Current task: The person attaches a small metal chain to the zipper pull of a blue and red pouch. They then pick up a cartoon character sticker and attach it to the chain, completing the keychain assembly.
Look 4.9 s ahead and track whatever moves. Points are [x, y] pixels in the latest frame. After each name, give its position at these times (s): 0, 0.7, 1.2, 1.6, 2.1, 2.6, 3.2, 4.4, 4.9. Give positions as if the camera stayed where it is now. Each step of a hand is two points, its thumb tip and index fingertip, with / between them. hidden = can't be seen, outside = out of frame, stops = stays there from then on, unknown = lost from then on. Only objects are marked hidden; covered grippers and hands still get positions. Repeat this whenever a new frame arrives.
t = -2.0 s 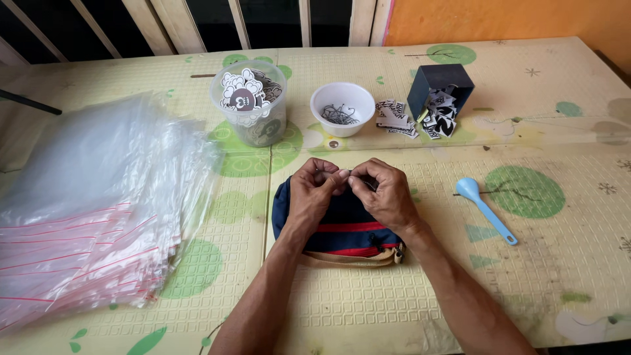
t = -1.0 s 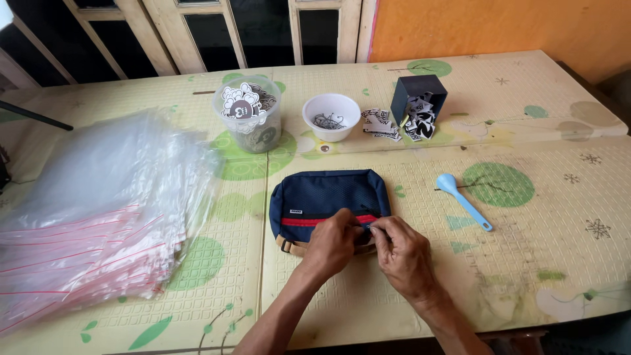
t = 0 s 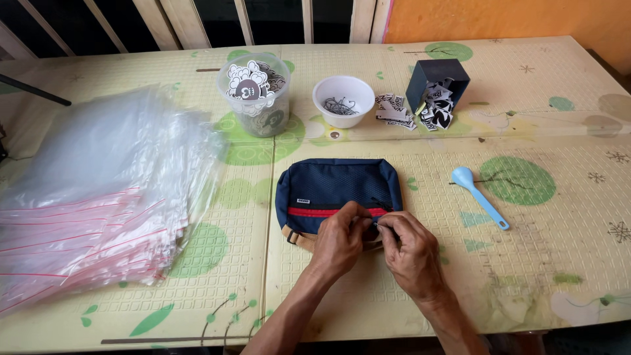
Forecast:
small metal chain loop: [376, 224] [374, 226] [382, 230] [378, 232] [382, 235] [381, 237] [374, 234] stops
right hand: [382, 225]/[380, 224] [375, 228]/[374, 226] [378, 224]/[377, 225] [375, 230]/[372, 232] [378, 234]/[375, 237] [377, 236]/[374, 238] [376, 236]/[372, 242] [379, 232]/[378, 229] [377, 232]/[379, 228]

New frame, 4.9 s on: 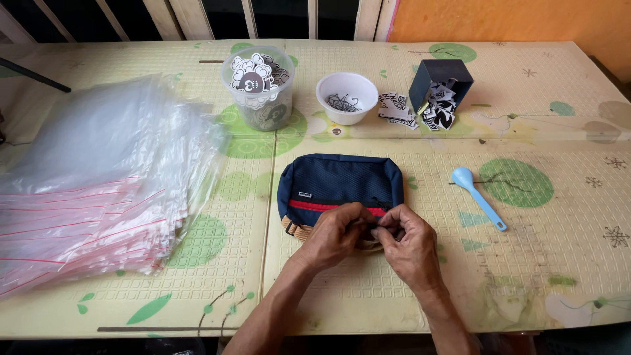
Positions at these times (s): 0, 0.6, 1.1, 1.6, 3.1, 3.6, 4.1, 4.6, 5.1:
left hand: [366, 225]/[373, 224] [364, 228]/[370, 223] [366, 229]/[365, 218] [363, 230]/[364, 221] [364, 229]/[357, 217] [375, 244]/[357, 227] [373, 237]/[363, 228] [373, 236]/[364, 227] [374, 244]/[370, 224]
right hand: [376, 230]/[378, 225] [379, 230]/[382, 226] [378, 231]/[381, 227] [378, 237]/[371, 222] [384, 234]/[379, 237] [391, 251]/[377, 243] [373, 253]/[379, 243] [385, 246]/[379, 242] [385, 237]/[381, 231]

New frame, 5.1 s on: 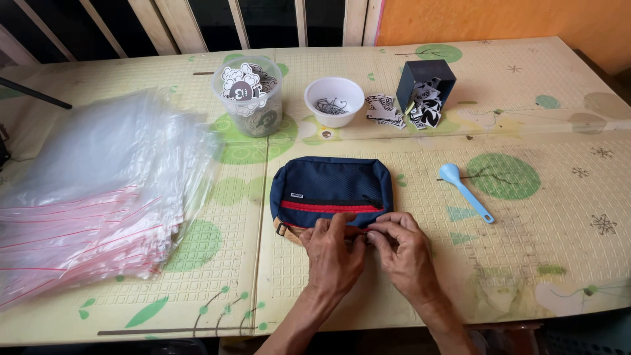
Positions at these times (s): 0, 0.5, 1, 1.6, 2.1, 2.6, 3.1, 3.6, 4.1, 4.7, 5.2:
small metal chain loop: [365, 231] [368, 232] [370, 234] [370, 218] [371, 221] [370, 220] [371, 223] [368, 227] [364, 225] [363, 226] [368, 238]
left hand: [361, 239]/[357, 220] [361, 242]/[363, 238] [361, 236]/[363, 239] [366, 225]/[362, 223] [368, 230]/[364, 230] [366, 227]/[363, 233] [364, 228]/[366, 228] [364, 225]/[361, 235] [362, 223]/[361, 235] [359, 226]/[356, 238] [365, 230]/[360, 236]
right hand: [371, 233]/[368, 227] [370, 224]/[368, 229] [376, 238]/[375, 239] [376, 222]/[376, 222] [375, 219]/[379, 214] [379, 224]/[372, 216] [378, 227]/[373, 220] [373, 230]/[369, 225] [369, 230]/[367, 223] [367, 235]/[365, 221] [370, 243]/[367, 239]

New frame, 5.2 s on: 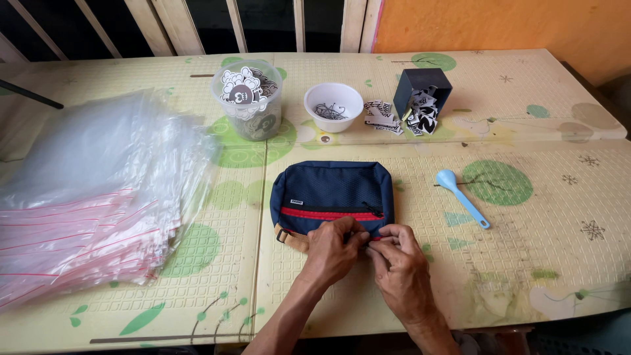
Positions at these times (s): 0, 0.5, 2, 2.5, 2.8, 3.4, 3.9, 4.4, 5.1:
left hand: [366, 234]/[361, 240] [361, 231]/[357, 237] [359, 235]/[353, 244] [358, 237]/[352, 244] [359, 237]/[354, 244] [367, 244]/[359, 242] [355, 242]/[347, 236] [361, 241]/[348, 240] [362, 242]/[356, 229]
right hand: [371, 247]/[368, 244] [374, 237]/[377, 227] [374, 244]/[369, 234] [366, 245]/[366, 233] [368, 247]/[364, 239] [372, 250]/[369, 233] [375, 245]/[370, 241] [372, 251]/[375, 249] [374, 240]/[366, 234]

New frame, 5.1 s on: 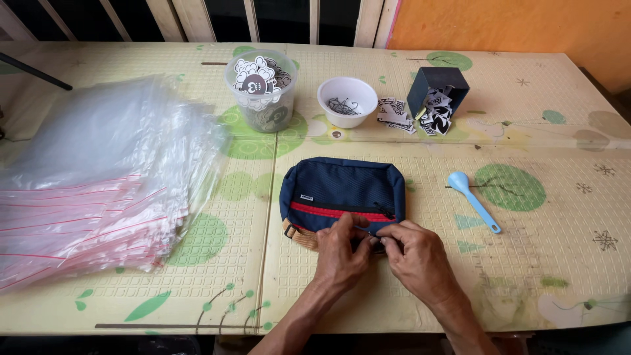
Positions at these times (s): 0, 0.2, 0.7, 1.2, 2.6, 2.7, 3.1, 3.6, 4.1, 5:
small metal chain loop: [379, 239] [375, 239] [374, 237] hidden [371, 229] [371, 227] [371, 226] [372, 226] stops
cartoon character sticker tag: [253, 83] [253, 83] [253, 83] [253, 83] [256, 77] [256, 77] [255, 78] [259, 54] [340, 212] [344, 191]
left hand: [372, 241]/[366, 227] [371, 241]/[375, 236] [370, 234]/[373, 237] [368, 230]/[363, 243] [257, 74]/[254, 62] [259, 77]/[252, 55] [260, 92]/[257, 66] [245, 24]/[250, 21] [353, 232]/[341, 191] [334, 207]/[338, 187]
right hand: [385, 239]/[376, 233] [380, 241]/[374, 238] [374, 244]/[373, 239] [379, 238]/[377, 236] [376, 231]/[374, 232] [375, 230]/[373, 231] [375, 229]/[373, 229] [376, 229]/[374, 231] stops

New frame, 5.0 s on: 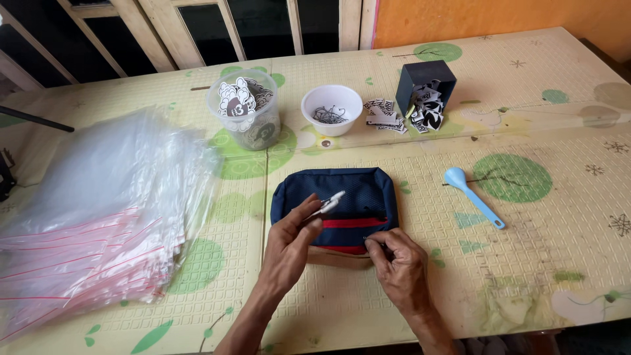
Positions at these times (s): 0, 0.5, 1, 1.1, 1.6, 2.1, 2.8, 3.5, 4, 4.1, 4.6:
cartoon character sticker tag: [327, 205] [341, 226] [350, 232] [350, 233] [358, 234] [365, 237] [358, 249] [361, 263] [343, 224] [345, 224] [352, 230]
left hand: [319, 223]/[323, 202] [327, 232]/[328, 235] [351, 235]/[348, 234] [352, 235]/[351, 234] [352, 240]/[356, 238] [354, 242]/[357, 245] [353, 235]/[349, 235] [354, 243]/[360, 244] [362, 241]/[362, 241] [367, 238]/[361, 232] [362, 255]/[367, 246]
right hand: [371, 240]/[367, 244] [370, 239]/[367, 242] [374, 239]/[371, 243] [374, 239]/[370, 244] [374, 240]/[370, 243] [374, 240]/[369, 243] [373, 242]/[368, 238] [375, 242]/[369, 231] [369, 248]/[367, 247] stops

